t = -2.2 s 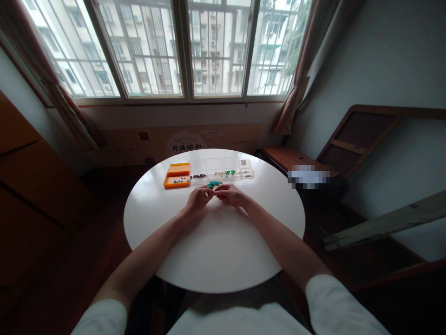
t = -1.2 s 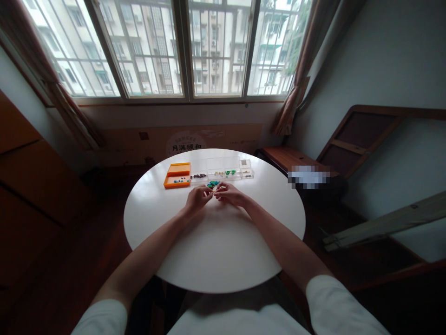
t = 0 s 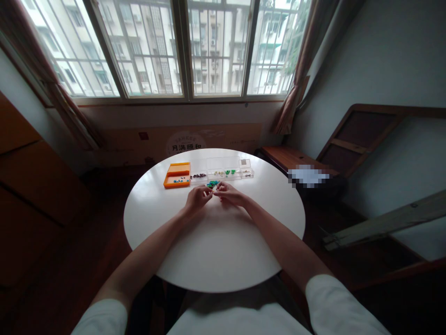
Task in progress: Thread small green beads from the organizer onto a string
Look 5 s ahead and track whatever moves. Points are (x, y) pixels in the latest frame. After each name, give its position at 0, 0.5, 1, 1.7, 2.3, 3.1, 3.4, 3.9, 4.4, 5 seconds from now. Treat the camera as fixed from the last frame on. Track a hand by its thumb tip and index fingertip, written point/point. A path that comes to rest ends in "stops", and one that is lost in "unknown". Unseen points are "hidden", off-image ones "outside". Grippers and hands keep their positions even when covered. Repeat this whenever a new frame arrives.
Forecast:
right hand: (214, 194)/(218, 190) (214, 192)/(214, 191) (215, 187)/(214, 192) (222, 176)/(217, 189) (219, 180)/(212, 183) (212, 197)/(224, 193) (212, 203)/(221, 191) (212, 203)/(220, 191) (212, 203)/(219, 192) (222, 176)/(225, 194)

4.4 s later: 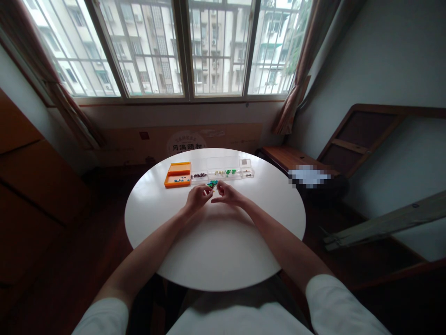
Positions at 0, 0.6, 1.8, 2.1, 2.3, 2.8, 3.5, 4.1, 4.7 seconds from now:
right hand: (213, 202)/(220, 192) (223, 176)/(225, 193) (212, 200)/(214, 190) (212, 207)/(216, 191) (212, 205)/(217, 191) (215, 192)/(214, 190) (214, 190)/(214, 190) (234, 174)/(237, 175) (250, 166)/(251, 166)

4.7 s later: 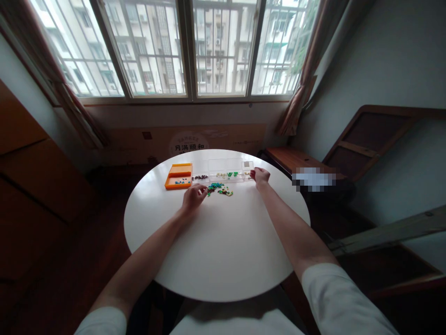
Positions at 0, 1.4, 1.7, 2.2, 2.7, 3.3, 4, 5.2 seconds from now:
left hand: (207, 190)/(207, 191) (199, 182)/(197, 180) (209, 188)/(197, 172) (212, 191)/(208, 173) (204, 175)/(207, 173) (211, 184)/(210, 168) (209, 188)/(211, 177) (213, 193)/(216, 190)
right hand: (252, 168)/(254, 169) (231, 188)/(229, 178) (229, 193)/(225, 175) (233, 185)/(230, 170) (236, 172)/(234, 173) (228, 179)/(225, 165) (229, 181)/(224, 173) (224, 187)/(222, 187)

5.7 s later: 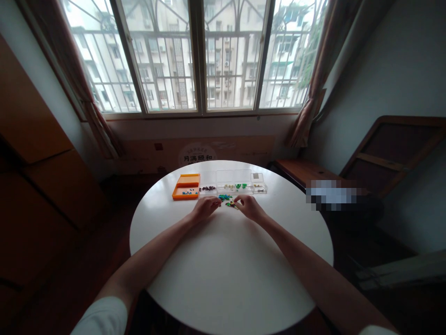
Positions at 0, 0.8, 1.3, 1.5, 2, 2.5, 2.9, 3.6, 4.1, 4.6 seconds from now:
left hand: (219, 204)/(221, 206) (215, 203)/(217, 198) (220, 208)/(221, 206) stops
right hand: (235, 203)/(233, 203) (229, 211)/(224, 205) (227, 216)/(223, 208) (227, 214)/(223, 206) (224, 210)/(225, 211) (224, 209)/(224, 209) stops

